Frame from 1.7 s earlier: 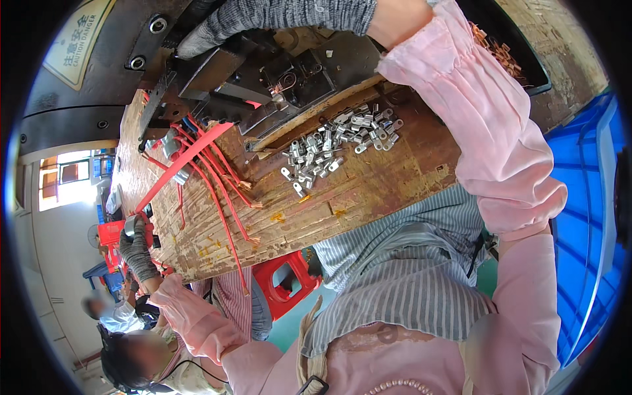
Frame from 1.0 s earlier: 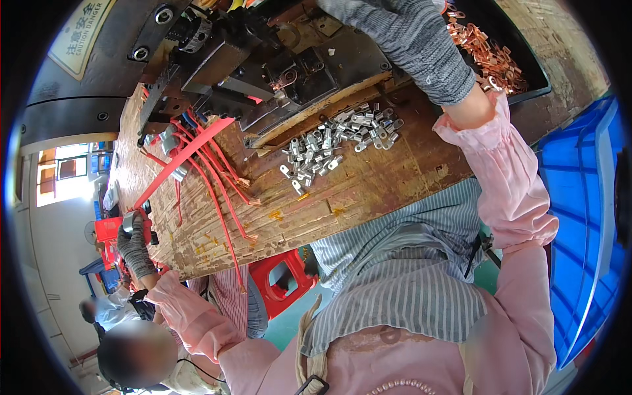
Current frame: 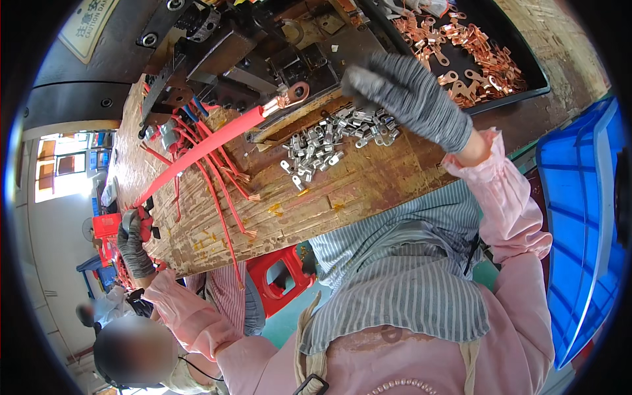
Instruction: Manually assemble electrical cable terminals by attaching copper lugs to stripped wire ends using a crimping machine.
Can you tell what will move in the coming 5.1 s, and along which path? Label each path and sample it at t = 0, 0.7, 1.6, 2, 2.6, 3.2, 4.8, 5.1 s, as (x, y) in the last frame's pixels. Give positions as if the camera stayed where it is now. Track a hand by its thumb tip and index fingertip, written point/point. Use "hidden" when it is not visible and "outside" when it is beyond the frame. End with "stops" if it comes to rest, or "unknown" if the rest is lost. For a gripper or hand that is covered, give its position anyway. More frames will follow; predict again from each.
red cable assembly with grey ring core: (188, 158) (272, 175) (269, 192) (270, 191) (269, 193) (237, 191) hidden hidden
left hand: (135, 219)/(132, 211) (320, 220)/(314, 211) (352, 199)/(367, 209) (366, 197)/(365, 183) (360, 204)/(361, 195) (309, 195)/(299, 169) (446, 324)/(454, 278) (384, 265)/(376, 233)
right hand: (362, 78)/(354, 79) (393, 171)/(377, 165) (395, 204)/(393, 205) (395, 204)/(396, 201) (394, 195)/(394, 198) (396, 183)/(397, 192) unknown

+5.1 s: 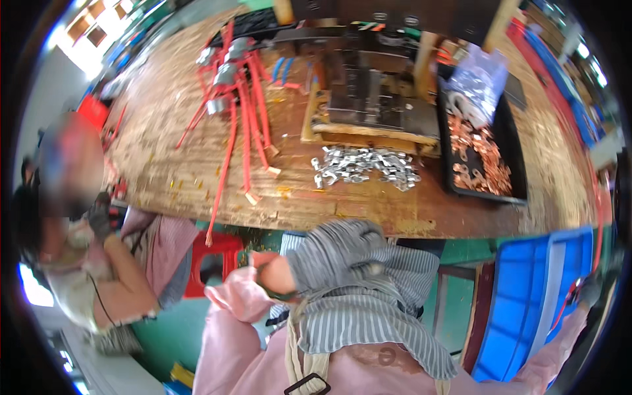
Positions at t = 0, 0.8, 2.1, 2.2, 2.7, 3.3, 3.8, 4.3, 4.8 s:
red cable assembly with grey ring core: (577, 290) (560, 250) stops
red cable assembly with grey ring core: (233, 133) (216, 136) (288, 163) (292, 162) (291, 160) (290, 157) (292, 159) (290, 161) (295, 163)
copper ring lug: hidden hidden hidden hidden hidden hidden (414, 201) (387, 199) (382, 197)
left hand: (377, 266)/(380, 238) (193, 95)/(198, 82) (349, 201)/(355, 192) (349, 193)/(354, 185) (361, 195)/(369, 183) (367, 205)/(378, 202) (372, 202)/(380, 202) (366, 190)/(370, 183) (370, 197)/(374, 188)
right hand: (593, 270)/(589, 276) (564, 256)/(565, 243) (368, 205)/(377, 201) (373, 199)/(382, 195) (463, 165)/(461, 154) (482, 139)/(483, 131) (422, 200)/(419, 197) (397, 201)/(390, 197) (392, 200)/(388, 196)

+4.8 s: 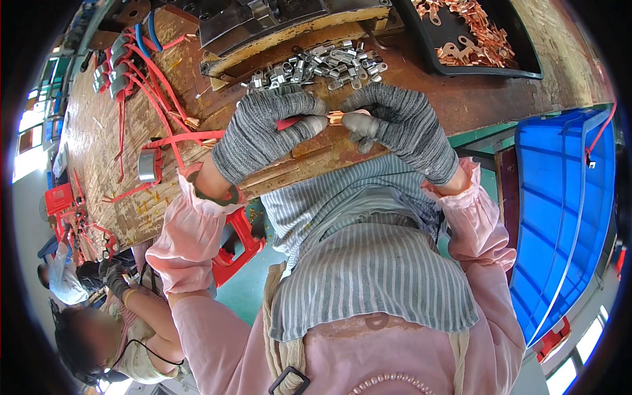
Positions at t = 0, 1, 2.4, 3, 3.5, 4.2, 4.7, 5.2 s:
red cable assembly with grey ring core: (202, 136) (182, 118) (126, 85) (121, 71) (122, 100) (120, 100) (128, 112) (114, 152)
copper ring lug: (338, 118) (336, 93) (266, 4) outside (248, 23) (250, 20) (262, 14) (141, 206)
left hand: (320, 126)/(322, 110) (107, 158)/(90, 159) (66, 144)/(50, 152) unknown
right hand: (354, 120)/(346, 112) (354, 90)/(345, 82) outside outside outside outside (356, 14)/(340, 32) (365, 12)/(345, 31)

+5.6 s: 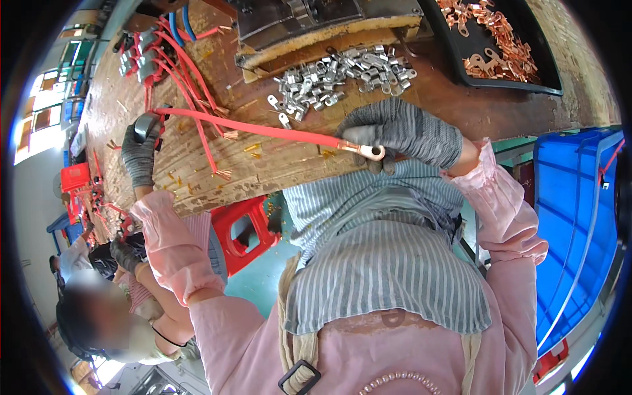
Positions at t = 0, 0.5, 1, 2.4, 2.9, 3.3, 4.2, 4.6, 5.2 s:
red cable assembly with grey ring core: (227, 123) (244, 129) (242, 125) hidden (370, 132) (254, 123) (217, 135) (216, 133) (210, 138)
left hand: (157, 125)/(147, 123) (175, 125)/(162, 124) (176, 122)/(159, 122) unknown
right hand: (351, 130)/(339, 143) (356, 161)/(358, 165) (371, 155)/(367, 169) (369, 217)/(348, 179) (453, 170)/(459, 136) (336, 149)/(334, 130) (338, 134)/(331, 121) (341, 134)/(327, 84) (344, 126)/(337, 118)

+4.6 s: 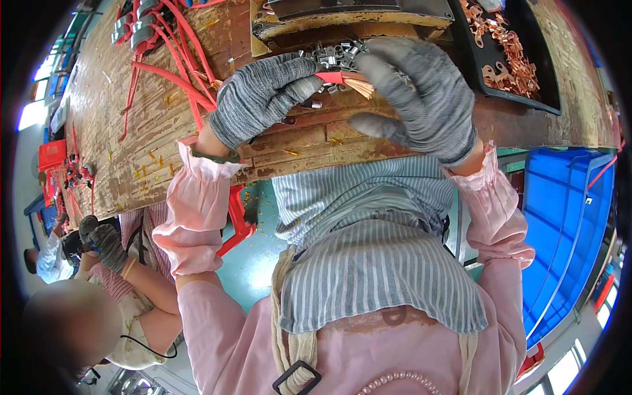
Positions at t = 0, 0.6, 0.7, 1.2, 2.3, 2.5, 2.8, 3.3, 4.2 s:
red cable assembly with grey ring core: (215, 102) (205, 109) (207, 106) (223, 98) (245, 97) (245, 97) (245, 99) (247, 93) (215, 65)
silver lug: hidden hidden hidden hidden (382, 94) (384, 95) (385, 99) (365, 93) (381, 46)
left hand: (314, 88)/(317, 67) (301, 74)/(306, 57) (298, 67)/(302, 52) (320, 86)/(332, 63) (356, 98)/(370, 74) (358, 100)/(375, 74) (361, 109)/(377, 74) (226, 95)/(199, 76) (229, 74)/(192, 67)
right hand: (362, 118)/(362, 63) (365, 111)/(355, 102) (331, 142)/(325, 116) (337, 135)/(334, 125) (381, 106)/(386, 88) (381, 107)/(385, 91) (381, 110)/(388, 90) (371, 108)/(378, 88) (405, 58)/(394, 42)

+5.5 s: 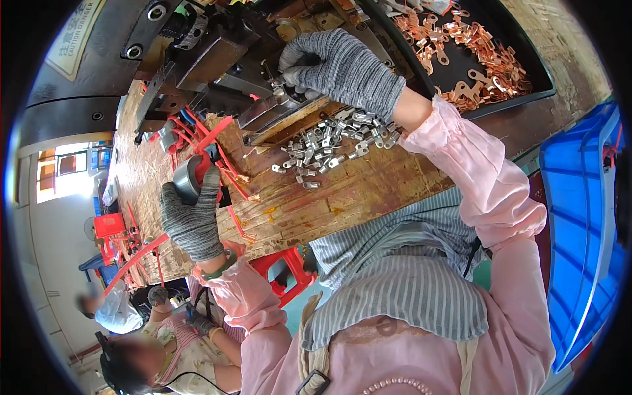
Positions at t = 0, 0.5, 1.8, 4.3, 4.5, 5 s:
red cable assembly with grey ring core: (194, 174) (194, 175) (206, 199) hidden hidden hidden
red cable assembly with grey ring core: hidden hidden hidden (200, 144) (201, 132) (200, 179)
left hand: (214, 171)/(189, 189) (214, 172)/(190, 188) (225, 198)/(196, 200) (178, 151)/(169, 136) (174, 136)/(168, 123) (145, 191)/(134, 177)
right hand: (286, 78)/(285, 68) (360, 33)/(361, 21) (329, 173)/(325, 160) unknown

